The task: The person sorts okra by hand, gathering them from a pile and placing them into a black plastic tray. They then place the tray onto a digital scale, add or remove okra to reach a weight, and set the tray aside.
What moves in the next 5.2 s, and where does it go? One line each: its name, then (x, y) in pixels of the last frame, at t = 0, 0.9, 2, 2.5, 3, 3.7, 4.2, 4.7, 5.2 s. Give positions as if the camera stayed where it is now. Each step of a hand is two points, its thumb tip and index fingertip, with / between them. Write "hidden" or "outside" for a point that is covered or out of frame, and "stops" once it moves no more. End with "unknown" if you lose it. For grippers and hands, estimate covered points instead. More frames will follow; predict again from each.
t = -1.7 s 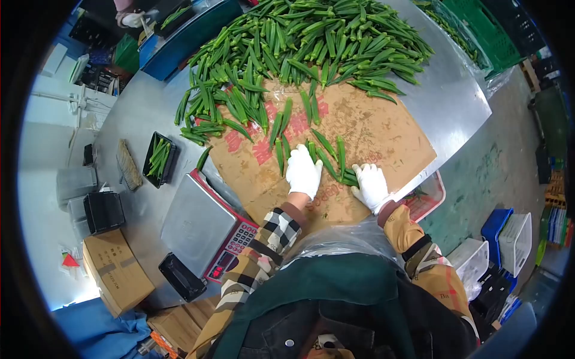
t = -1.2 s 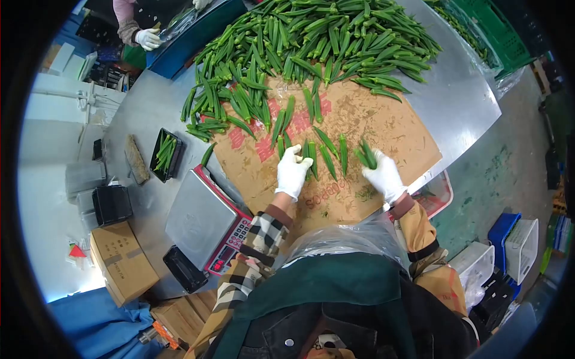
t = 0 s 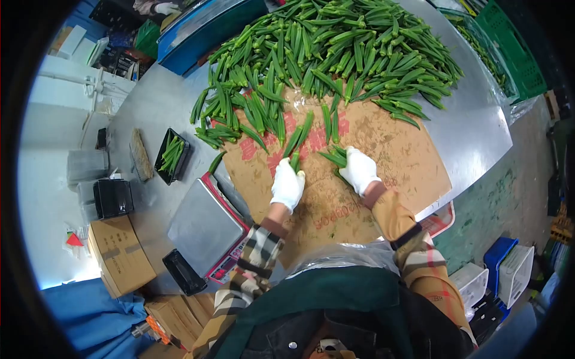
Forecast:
black plastic tray: (184, 272) (184, 272) (184, 272) (184, 272) (185, 272) (197, 247) (210, 243) stops
bunch of green okra: (337, 157) (322, 115) (296, 180) (284, 199) (276, 203) (244, 213) (195, 255) (193, 258) (195, 253)
left hand: (301, 171)/(285, 158) (312, 127)/(302, 116) (321, 204)/(279, 177) (175, 252)/(163, 238) (188, 273)/(193, 272) (207, 270)/(204, 267) (192, 275)/(192, 283) (165, 283)/(169, 283) (184, 253)/(177, 248)
right hand: (344, 169)/(347, 157) (326, 126)/(339, 113) (302, 198)/(298, 173) (302, 202)/(286, 190) (291, 205)/(278, 193) (259, 213)/(249, 204) (200, 250)/(186, 223) (325, 207)/(324, 200) (319, 200)/(320, 199)

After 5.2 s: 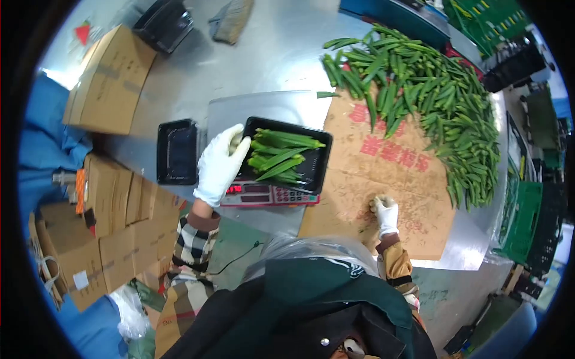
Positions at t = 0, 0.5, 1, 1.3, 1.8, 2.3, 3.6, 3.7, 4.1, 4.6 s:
red digital scale: (268, 151) (268, 151) (268, 151) (268, 151) (268, 151) (268, 151) (268, 151) (266, 150) (269, 152) (340, 175)
black plastic tray: (286, 155) (287, 157) (299, 146) (299, 116) (290, 43) (296, 35) stops
black plastic tray: (177, 152) (177, 152) (177, 152) (177, 152) (177, 152) (177, 152) (177, 152) (177, 152) (278, 111) (348, 139)
bunch of green okra: (281, 154) (287, 153) (298, 142) (298, 113) (287, 41) (293, 33) stops
green okra pod: hidden (397, 123) (353, 109) (306, 101) hidden hidden hidden hidden hidden hidden
left hand: (246, 141)/(240, 129) (252, 149)/(250, 137) (263, 139)/(260, 131) (261, 105)/(259, 103) (264, 47)/(258, 47) (293, 93)/(285, 72) (223, 140)/(214, 129) (221, 133)/(217, 129) (227, 128)/(228, 137) (305, 168)/(275, 162)
right hand: (375, 198)/(374, 198) (390, 130)/(400, 127) (359, 132)/(362, 114) (364, 136)/(367, 120) (360, 180)/(361, 170) (365, 194)/(365, 184) (317, 193)/(337, 174) (307, 180)/(320, 162) (311, 161)/(325, 145) (389, 207)/(388, 197)

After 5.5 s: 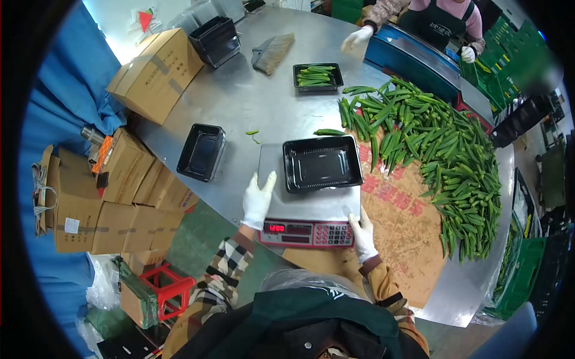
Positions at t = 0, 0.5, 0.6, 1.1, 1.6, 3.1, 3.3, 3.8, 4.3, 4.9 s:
black plastic tray: (323, 163) (321, 153) (323, 154) (322, 156) (318, 158) (298, 170) stops
bunch of green okra: hidden hidden hidden hidden hidden (459, 223) (440, 222) (398, 234) (398, 238) (386, 239)
left hand: (274, 175)/(256, 174) (281, 178)/(252, 177) (271, 181)/(255, 178) (253, 176)/(252, 172) (302, 195)/(309, 181) (467, 217)/(472, 202) (445, 216)/(452, 197) (387, 238)/(384, 213) (396, 233)/(382, 207) (385, 234)/(381, 226)
right hand: (348, 215)/(357, 203) (360, 190)/(358, 186) (358, 193)/(357, 190) (348, 198)/(346, 198) (362, 208)/(362, 204) (474, 216)/(467, 213) (453, 212)/(448, 208) (428, 249)/(441, 240) (413, 237)/(421, 229) (395, 245)/(407, 240)

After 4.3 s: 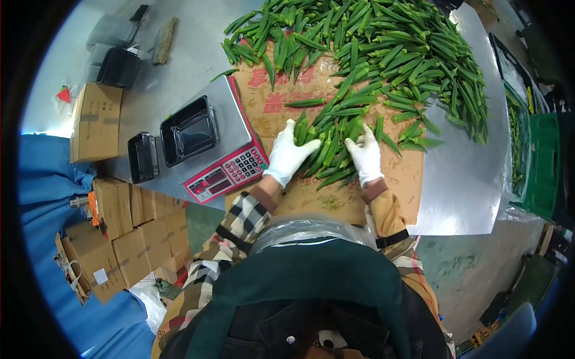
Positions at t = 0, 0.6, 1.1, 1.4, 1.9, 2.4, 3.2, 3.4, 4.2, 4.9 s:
black plastic tray: (189, 131) (189, 131) (189, 131) (189, 131) (189, 131) (189, 131) (191, 131) (197, 128) (187, 132) (195, 105)
bunch of green okra: (328, 148) (318, 154) (315, 173) (303, 179) (191, 145) (172, 141) (191, 132) (196, 130) (186, 133) (192, 106)
green okra pod: hidden hidden hidden hidden hidden hidden hidden hidden (254, 182) (279, 181)
left hand: (315, 144)/(288, 121) (311, 149)/(306, 141) (305, 160)/(316, 156) (284, 160)/(303, 155) (178, 140)/(187, 132) (140, 124)/(149, 111) (169, 152)/(172, 149) (170, 146)/(174, 143) (240, 201)/(239, 192) (163, 116)/(167, 113)
right hand: (348, 140)/(360, 127) (329, 158)/(346, 145) (323, 165)/(327, 155) (324, 171)/(317, 162) (207, 127)/(203, 125) (238, 135)/(234, 134) (308, 178)/(306, 178) (308, 178)/(306, 178) (249, 164)/(248, 160) (271, 165)/(267, 162)

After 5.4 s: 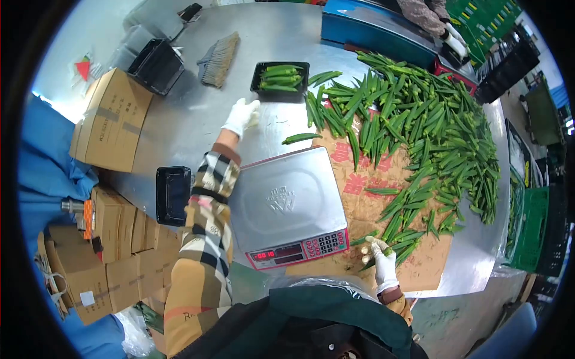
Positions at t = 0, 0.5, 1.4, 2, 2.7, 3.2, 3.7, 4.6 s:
black plastic tray: (173, 196) (176, 196) (274, 198) stops
bunch of green okra: hidden hidden (393, 244) (393, 244) (408, 244) (417, 265) (389, 251) (400, 241)
green okra pod: (377, 258) (399, 265) hidden hidden hidden hidden hidden hidden
left hand: (258, 102)/(253, 102) (188, 198)/(186, 200) (275, 236)/(282, 227) (375, 246)/(381, 232) (389, 236)/(393, 219) (393, 210)/(391, 198) (397, 215)/(399, 203) (412, 233)/(414, 233)
right hand: (374, 243)/(368, 239) (400, 260)/(396, 259) (409, 237)/(407, 230) (429, 286)/(435, 284) (410, 254)/(419, 248) (422, 272)/(427, 268) (393, 261)/(403, 255) (419, 248)/(416, 237)

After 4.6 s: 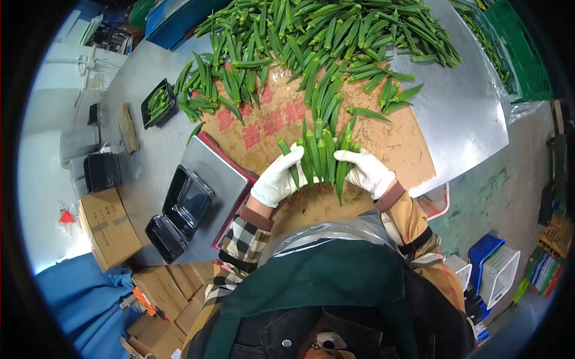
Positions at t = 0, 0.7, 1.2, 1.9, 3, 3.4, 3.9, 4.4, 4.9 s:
black plastic tray: (188, 201) (188, 201) (188, 201) (188, 201) (206, 187) (209, 184) (166, 152) (162, 132) (162, 132)
bunch of green okra: (322, 156) (274, 187) (158, 211) (186, 208) (206, 192) (208, 190) (167, 156) (161, 131) (161, 131)
green okra pod: hidden (341, 137) (341, 137) (341, 137) (343, 134) (201, 192) hidden hidden hidden
left hand: (298, 148)/(316, 142) (252, 201)/(283, 168) (140, 241)/(152, 192) (146, 242)/(145, 236) (189, 212)/(189, 208) (192, 211)/(195, 207) (153, 181)/(156, 178) (146, 175)/(139, 174) (171, 238)/(171, 235)
right hand: (337, 154)/(329, 143) (282, 195)/(276, 178) (318, 180)/(304, 170) (341, 176)/(339, 176) (339, 136)/(352, 136) (219, 190)/(205, 177) (315, 181)/(313, 172) (323, 179)/(321, 170) (324, 176)/(323, 171)

